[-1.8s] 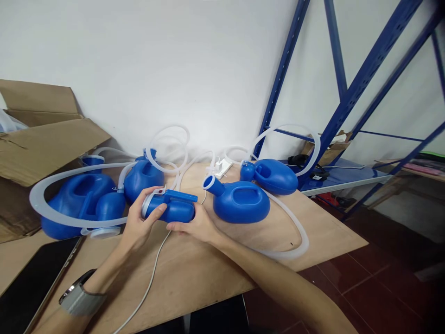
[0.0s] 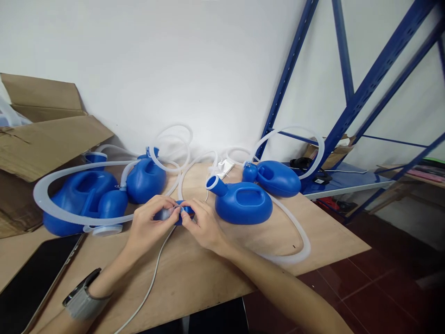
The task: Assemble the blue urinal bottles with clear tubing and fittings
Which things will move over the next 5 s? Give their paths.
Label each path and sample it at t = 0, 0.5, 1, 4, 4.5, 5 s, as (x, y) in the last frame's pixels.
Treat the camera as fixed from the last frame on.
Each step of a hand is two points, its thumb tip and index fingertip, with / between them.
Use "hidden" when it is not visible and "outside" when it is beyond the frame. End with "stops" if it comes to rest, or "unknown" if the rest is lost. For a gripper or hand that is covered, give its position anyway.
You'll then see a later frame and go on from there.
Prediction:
small blue urinal receiver with handle: (178, 212) (180, 213) (182, 212) (169, 200) (168, 203) (167, 207)
clear corrugated tube with fittings: (305, 239) (305, 239) (305, 239) (228, 274) (228, 326) (232, 328)
left hand: (179, 207)/(172, 214) (180, 212)/(173, 215) (180, 211)/(174, 217) (162, 203)/(154, 197) unknown
right hand: (181, 212)/(178, 209) (187, 219)/(180, 203) (185, 216)/(183, 200) (237, 187)/(230, 179) (219, 209)/(216, 191) (207, 211)/(208, 203)

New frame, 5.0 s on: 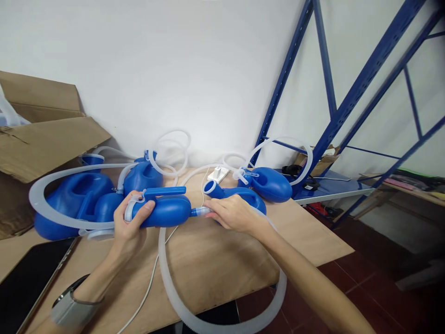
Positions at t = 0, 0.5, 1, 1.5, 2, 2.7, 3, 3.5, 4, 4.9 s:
small blue urinal receiver with handle: (167, 210) (166, 213) (167, 211) (160, 203) (160, 204) (164, 206) (166, 208) (164, 206) (141, 189) (151, 200)
clear corrugated tube with fittings: (229, 328) (278, 311) (285, 306) (216, 325) (211, 313) (211, 309) (211, 309) (210, 309) (214, 326) hidden
right hand: (206, 215)/(206, 207) (202, 220)/(205, 214) (198, 218)/(201, 209) (195, 211)/(187, 207) (196, 208)/(191, 219) (194, 212)/(191, 221) (195, 213)/(190, 221) (193, 211)/(188, 217) (258, 214)/(250, 200) unknown

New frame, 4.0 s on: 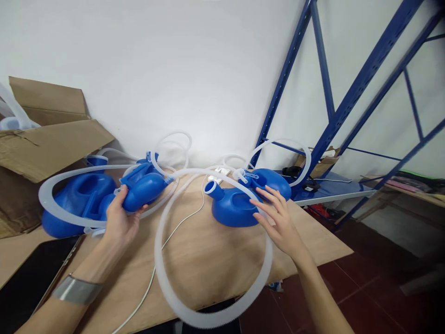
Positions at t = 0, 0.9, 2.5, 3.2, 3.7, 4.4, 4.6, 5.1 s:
small blue urinal receiver with handle: (144, 188) (154, 199) (198, 203) stops
clear corrugated tube with fittings: (212, 320) hidden (221, 249) (225, 248) (225, 246) (227, 251) stops
left hand: (129, 183)/(128, 187) (150, 196)/(137, 186) (187, 181)/(190, 165) (208, 200)/(206, 189) (210, 203)/(206, 191) (212, 196)/(208, 196) (213, 194)/(209, 196) (205, 204)/(211, 193)

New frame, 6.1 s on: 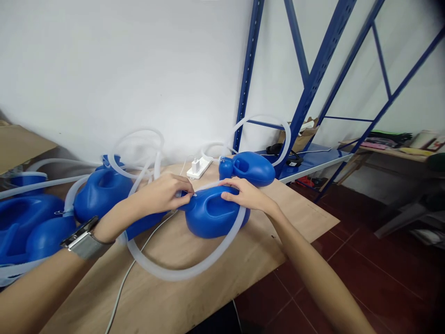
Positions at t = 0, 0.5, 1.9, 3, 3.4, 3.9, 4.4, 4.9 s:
small blue urinal receiver with handle: (145, 224) (145, 224) (145, 224) (134, 172) (131, 154) (66, 137) (106, 154) (122, 160)
large blue urinal bottle: (216, 212) (215, 215) (214, 215) (233, 219) (202, 207) (160, 165) (151, 172) (160, 172)
clear corrugated tube with fittings: (205, 265) (203, 268) (204, 274) (199, 304) (163, 285) (125, 75) (127, 103) (134, 101)
left hand: (192, 195)/(194, 200) (191, 197)/(196, 198) (191, 193)/(190, 195) (139, 185)/(123, 156) (142, 168)/(129, 146) (91, 150)/(51, 134) (128, 170)/(118, 156) (160, 191)/(147, 169)
right hand: (218, 193)/(215, 189) (193, 193)/(189, 192) (193, 196)/(193, 193) (225, 192)/(215, 187) (213, 187)/(205, 170) (167, 153)/(167, 139) (144, 161)/(152, 149) (165, 169)/(169, 159)

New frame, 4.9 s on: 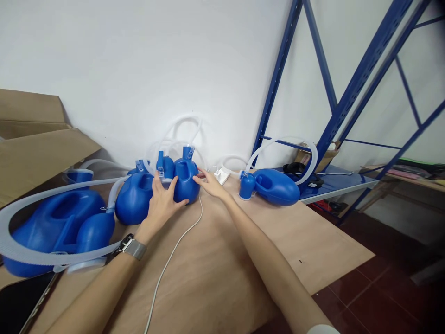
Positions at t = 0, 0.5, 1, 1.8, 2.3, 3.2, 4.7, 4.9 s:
small blue urinal receiver with handle: (165, 168) (176, 181) (175, 196) stops
large blue urinal bottle: (186, 180) (205, 190) (205, 194) (201, 187) (205, 191) stops
clear corrugated tube with fittings: (184, 119) (173, 120) stops
small blue urinal receiver with handle: (247, 186) (247, 186) (249, 177) (243, 165) (232, 188) (225, 199) (188, 228) (195, 221)
large blue urinal bottle: (277, 186) (277, 186) (271, 190) (258, 197) (249, 233) (268, 225) (273, 210) (273, 210)
clear corrugated tube with fittings: (308, 143) (308, 144) (324, 137) (341, 151) (335, 176) (342, 206) (300, 209) (301, 204)
translucent receiver cap with strap: (245, 198) (245, 198) (242, 187) (226, 175) (213, 196) (202, 197) (158, 234) (155, 231)
white receiver rim ring: hidden hidden hidden hidden hidden hidden (166, 232) (176, 223)
left hand: (186, 199)/(176, 176) (184, 207)/(180, 186) (194, 198)/(188, 189) (198, 207)/(195, 185) (231, 198)/(218, 180) (220, 206)/(212, 184) (157, 217)/(164, 220) (155, 217)/(157, 219)
right hand: (192, 178)/(195, 168) (259, 156)/(261, 158) (255, 155)/(256, 155) (257, 142)/(261, 143) (256, 162)/(257, 165) (274, 205)/(275, 196) (193, 237)/(186, 213) (193, 234)/(188, 209)

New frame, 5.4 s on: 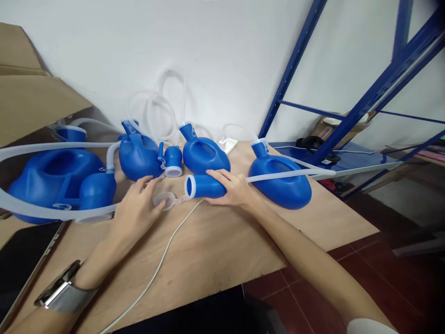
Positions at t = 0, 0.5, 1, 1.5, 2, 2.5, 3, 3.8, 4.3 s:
small blue urinal receiver with handle: (208, 186) (198, 204) (206, 187) (183, 192) (178, 189) (178, 193) (178, 195) (183, 197) (187, 206)
clear corrugated tube with fittings: (323, 172) (314, 169) (325, 177) (307, 166) (305, 165) (304, 153) (305, 159) (302, 134) (313, 167)
translucent receiver cap with strap: (165, 200) (154, 210) (154, 210) (154, 210) (154, 210) (154, 210) (154, 210) hidden hidden
white receiver rim ring: (190, 186) (180, 211) (171, 206) hidden hidden hidden hidden hidden hidden
left hand: (166, 195)/(162, 183) (186, 219)/(179, 228) (178, 208)/(180, 198) (179, 201)/(173, 184) (176, 198)/(168, 181) (171, 196)/(166, 190) (172, 204)/(164, 189) (179, 199)/(172, 197) (185, 217)/(176, 194)
right hand: (206, 197)/(205, 171) (204, 213)/(197, 189) (207, 196)/(205, 172) (194, 225)/(199, 200) (208, 176)/(208, 194) (207, 177)/(211, 191) (208, 175)/(212, 189) (215, 169)/(212, 183) (231, 157)/(226, 170)

